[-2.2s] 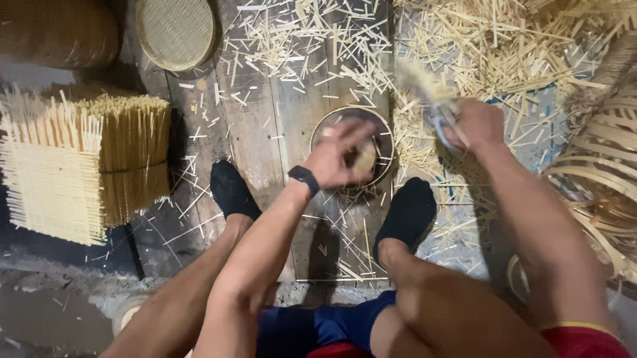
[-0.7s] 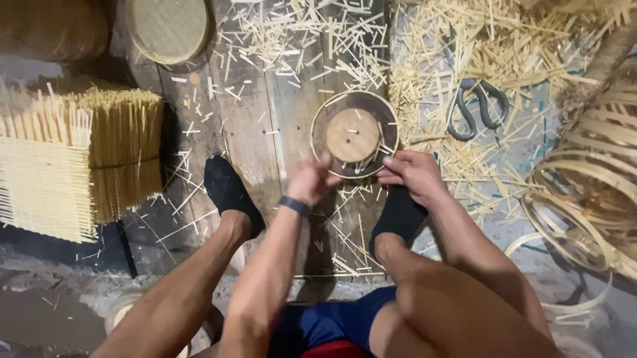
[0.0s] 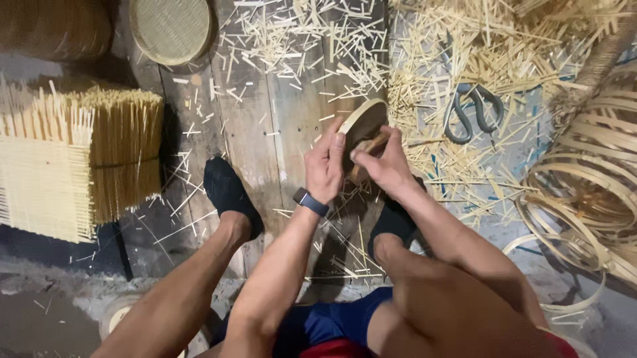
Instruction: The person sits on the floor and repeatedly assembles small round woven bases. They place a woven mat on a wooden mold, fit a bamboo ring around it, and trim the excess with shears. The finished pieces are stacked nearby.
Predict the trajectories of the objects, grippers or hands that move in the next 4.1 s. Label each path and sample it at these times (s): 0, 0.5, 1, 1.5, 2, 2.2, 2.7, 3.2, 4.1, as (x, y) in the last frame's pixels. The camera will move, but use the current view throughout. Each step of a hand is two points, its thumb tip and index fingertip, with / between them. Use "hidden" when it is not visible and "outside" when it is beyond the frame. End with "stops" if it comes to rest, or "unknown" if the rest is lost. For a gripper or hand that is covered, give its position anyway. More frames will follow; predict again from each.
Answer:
round wooden mold: (366, 141) (444, 138) (426, 137) (426, 135) (353, 113) (349, 117) (347, 117) hidden hidden
round woven bamboo tray: (358, 123) (316, 132) (217, 20) outside (170, 10) stops
woven bamboo mat: (42, 179) (42, 179) (42, 179) (42, 179) (42, 179) (38, 162) (47, 72) (333, 119) (355, 127)
left hand: (338, 137)/(338, 124) (308, 132)/(297, 117) (235, 88)/(241, 63) (196, 56)/(201, 37) (108, 95)/(53, 78) (21, 186)/(4, 207) (125, 137)/(118, 126) (307, 141)/(284, 123) (272, 115)/(246, 105)
right hand: (356, 152)/(382, 124) (464, 143)/(450, 122) (446, 140)/(436, 116) (448, 139)/(439, 119) (373, 119)/(366, 113) (390, 116)/(371, 117) (400, 117)/(398, 115) (375, 124)/(377, 114) outside

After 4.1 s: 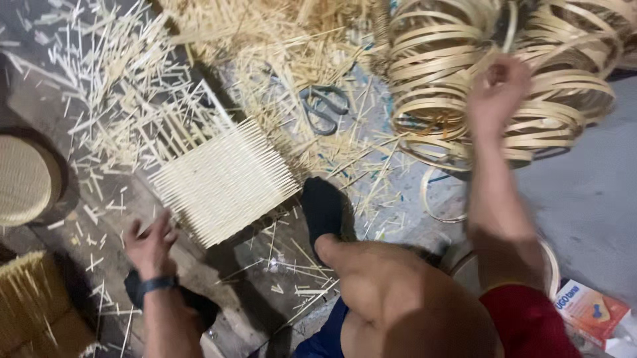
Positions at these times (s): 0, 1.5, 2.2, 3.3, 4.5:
thin bamboo ring: hidden (232, 190) (230, 187) (236, 189) (238, 179)
left hand: (166, 215)/(140, 220) (138, 171)/(154, 195) (148, 197)/(175, 205) (190, 200)/(183, 194) (202, 203)/(195, 198)
right hand: (485, 78)/(494, 67) (233, 120)/(273, 137) (251, 113)/(248, 145) (264, 155)/(261, 146) (268, 155)/(268, 148)

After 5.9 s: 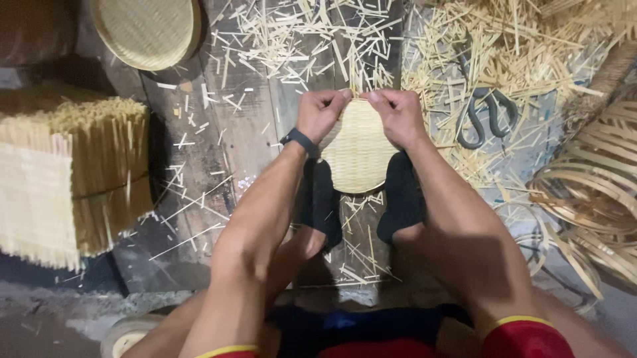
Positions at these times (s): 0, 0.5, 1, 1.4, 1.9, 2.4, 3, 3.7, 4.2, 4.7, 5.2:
large grey-handled shears: (483, 103) (483, 103) (466, 110) (471, 164) (434, 167) (425, 137) (416, 125) (411, 120) (413, 122) (417, 127) (406, 126)
round wooden mold: hidden (363, 131) (355, 144) (361, 147) (355, 145) (358, 147) (358, 154) (356, 152) (352, 153) stops
woven bamboo mat: (358, 144) (385, 154) (377, 159) (386, 161) (373, 159) (375, 160) (373, 164) (369, 163) (362, 164) stops
thin bamboo ring: (358, 145) (366, 127) (355, 144) (361, 147) (355, 145) (358, 147) (358, 154) (356, 152) (352, 153) stops
left hand: (346, 94)/(345, 103) (364, 132)/(369, 113) (378, 155)/(329, 120) (376, 173)/(361, 113) (375, 171)/(357, 122) (380, 177)/(374, 127) (364, 188)/(388, 145) (367, 182)/(362, 130) (342, 189)/(371, 139) (354, 184)/(349, 129) (368, 178)/(357, 126)
right hand: (372, 100)/(366, 101) (552, 136)/(549, 126) (460, 132)/(475, 117) (448, 168)/(452, 178) (411, 173)/(421, 182) (437, 146)/(450, 139) (430, 134)/(443, 119) (431, 128)/(447, 118) (428, 128)/(436, 119) (426, 126)/(437, 120) (418, 133)/(436, 115)

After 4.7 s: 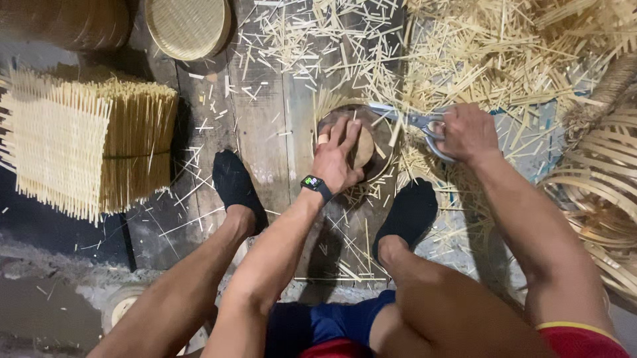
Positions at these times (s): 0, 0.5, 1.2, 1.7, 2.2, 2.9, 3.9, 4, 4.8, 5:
large grey-handled shears: (420, 123) (411, 122) (451, 113) (483, 97) stops
round wooden mold: (354, 143) (356, 146) (360, 148) (364, 155) (363, 154) (367, 146) (381, 136) (410, 143) (473, 143) (477, 144)
woven bamboo mat: (354, 143) (356, 146) (360, 148) (365, 153) (363, 153) (368, 148) (360, 134) (354, 136) (275, 40) (195, 1)
thin bamboo ring: (354, 143) (356, 146) (360, 148) (365, 153) (363, 153) (368, 148) (363, 134) (354, 136) (275, 40) (195, 1)
left hand: (357, 174)/(356, 121) (371, 170)/(364, 118) (367, 179)/(379, 127) (367, 118)/(363, 110) (363, 118)/(361, 110) (330, 144)/(334, 146) (339, 130)/(341, 119) (317, 115)/(324, 113) (267, 99)/(279, 81) (214, 59)/(216, 37)
right hand: (433, 127)/(445, 122) (425, 134)/(445, 118) (449, 125)/(464, 120) (404, 147)/(406, 143) (400, 144)/(404, 142) (407, 160)/(408, 160) (380, 161)/(399, 129) (421, 155)/(417, 124) (458, 157)/(503, 123) (459, 158)/(506, 121)

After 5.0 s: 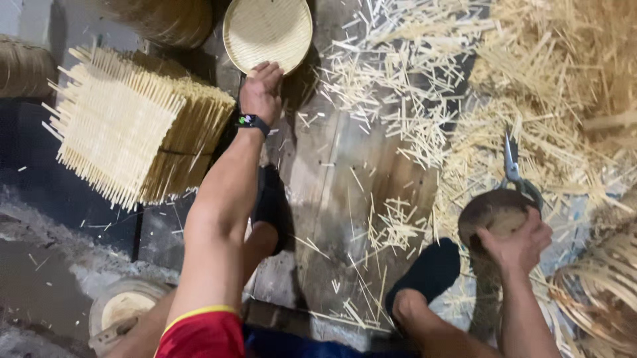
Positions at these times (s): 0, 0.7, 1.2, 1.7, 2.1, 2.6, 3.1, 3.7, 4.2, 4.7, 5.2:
round wooden mold: (497, 220) (489, 205) (393, 176) (387, 180) (387, 180) hidden hidden hidden hidden hidden hidden
woven bamboo mat: (112, 129) (112, 129) (112, 129) (92, 122) (81, 51) (390, 185) (387, 179) (405, 181) stops
thin bamboo ring: hidden hidden hidden hidden hidden hidden hidden hidden hidden (585, 292) (630, 268)
left hand: (272, 88)/(281, 71) (273, 88)/(275, 63) (355, 161)/(357, 152) (146, 138)/(113, 122) (86, 97)/(94, 101) (377, 221)/(385, 204) (340, 170)/(333, 165) (300, 143)/(294, 131) (308, 145)/(302, 133) (305, 147)/(301, 139) (378, 163)/(380, 151)
right hand: (480, 230)/(530, 208) (488, 219)/(519, 189) (418, 188)/(412, 187) (426, 206)/(418, 211) (442, 209)/(429, 210) (423, 195)/(425, 185) (425, 199)/(428, 190) outside outside (549, 280)/(566, 278) (599, 274)/(583, 274)

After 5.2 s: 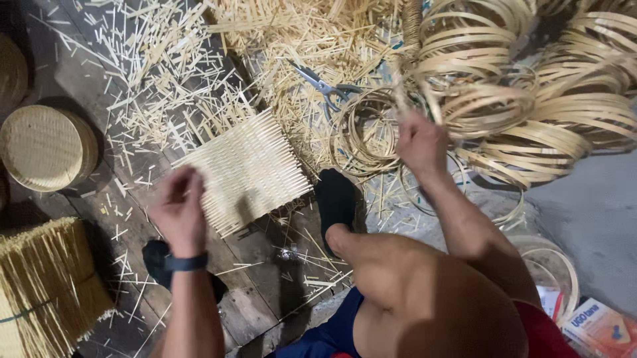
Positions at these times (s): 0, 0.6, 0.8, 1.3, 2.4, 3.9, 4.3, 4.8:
thin bamboo ring: (413, 99) (306, 193) (285, 218) (278, 222) (233, 186) (254, 172) (253, 174) (255, 181)
left hand: (199, 179)/(193, 170) (236, 165)/(253, 153) (208, 182)/(227, 190) (184, 165)/(220, 190) (171, 162)/(167, 184) (218, 192)/(211, 189) (218, 192)/(209, 190) (226, 151)/(224, 144)
right hand: (405, 119)/(399, 127) (259, 171)/(256, 154) (226, 191)/(230, 181) (214, 191)/(231, 189) (246, 136)/(268, 143) (284, 151)/(285, 147) (285, 148)/(286, 143) (256, 228)/(234, 185)

